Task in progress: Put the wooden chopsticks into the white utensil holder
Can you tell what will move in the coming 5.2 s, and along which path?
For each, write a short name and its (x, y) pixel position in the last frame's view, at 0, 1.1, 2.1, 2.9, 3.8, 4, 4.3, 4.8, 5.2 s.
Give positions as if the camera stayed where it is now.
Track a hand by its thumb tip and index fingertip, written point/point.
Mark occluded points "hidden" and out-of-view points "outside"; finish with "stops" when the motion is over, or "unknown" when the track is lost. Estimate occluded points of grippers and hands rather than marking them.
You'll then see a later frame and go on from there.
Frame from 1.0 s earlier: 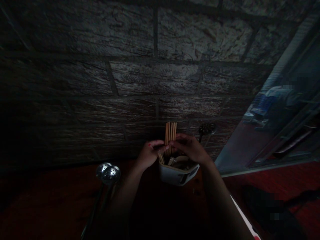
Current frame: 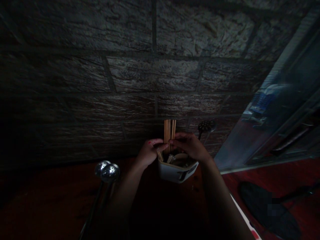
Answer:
left hand: (169, 144)/(169, 143) (170, 143)/(170, 139) (169, 143)/(170, 141) (170, 143)/(169, 142) (170, 142)/(169, 140) (170, 142)/(168, 138) stops

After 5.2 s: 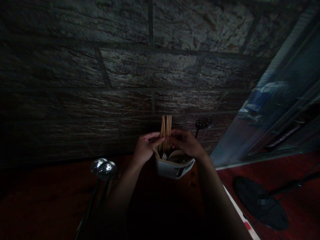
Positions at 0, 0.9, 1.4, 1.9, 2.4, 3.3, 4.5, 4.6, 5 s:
left hand: (167, 138)/(165, 133) (166, 136)/(165, 133) (164, 137)/(163, 134) (164, 137)/(164, 135) (163, 136)/(163, 131) (162, 133)/(161, 128) (164, 135)/(162, 132) stops

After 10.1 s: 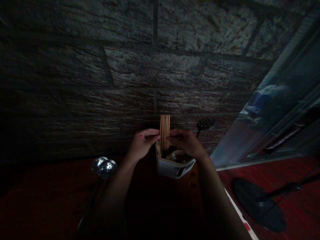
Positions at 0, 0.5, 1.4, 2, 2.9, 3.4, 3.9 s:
left hand: (161, 136)/(161, 132) (161, 135)/(160, 131) (160, 138)/(162, 134) (160, 137)/(160, 134) (162, 138)/(161, 132) (168, 139)/(166, 133) (169, 139)/(168, 137)
right hand: (168, 138)/(166, 135) (168, 139)/(167, 134) (165, 149)/(164, 150) (167, 151)/(168, 154) (144, 188)/(142, 185) (140, 192)/(137, 184) unknown

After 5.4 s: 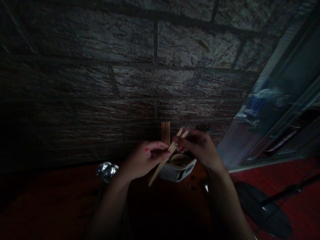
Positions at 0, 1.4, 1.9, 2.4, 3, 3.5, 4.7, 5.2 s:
wrapped pair of pale chopsticks: (162, 162) (150, 138) (150, 137) (149, 135) (152, 132) (143, 129) (174, 142) (175, 142)
wrapped pair of pale chopsticks: (173, 151) (174, 143) (173, 143) (179, 140) (175, 143) (164, 148) (183, 147) (180, 138)
left hand: (171, 154)/(175, 151) (152, 134)/(152, 132) (152, 135)/(152, 132) (152, 133)/(150, 131) (156, 134)/(153, 129) (147, 130)/(143, 126) (177, 145)/(175, 141) (178, 145)/(176, 140)
right hand: (174, 140)/(177, 141) (176, 135)/(176, 135) (173, 138)/(174, 136) (185, 128)/(185, 127) (182, 131)/(183, 128) (162, 142)/(162, 139) (186, 136)/(185, 135) (181, 138)/(179, 133)

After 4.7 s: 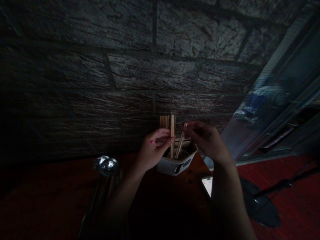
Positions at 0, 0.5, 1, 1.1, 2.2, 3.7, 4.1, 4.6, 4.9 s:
wrapped pair of pale chopsticks: (173, 136) (173, 135) (164, 128) (163, 128) (165, 130) stops
wrapped pair of pale chopsticks: (181, 141) (178, 131) (168, 132) (168, 131) (169, 133) stops
left hand: (175, 139)/(173, 135) (176, 139)/(175, 133) (168, 132)/(165, 127) (167, 131)/(164, 126) (168, 133)/(166, 127) (168, 132)/(165, 127) (170, 133)/(166, 127) stops
right hand: (184, 130)/(183, 129) (180, 132)/(178, 127) (185, 152)/(186, 154) (187, 152)/(187, 157) (184, 151)/(179, 152) (191, 144)/(188, 149) (190, 140)/(190, 148) (186, 144)/(182, 146) (183, 145)/(178, 145)

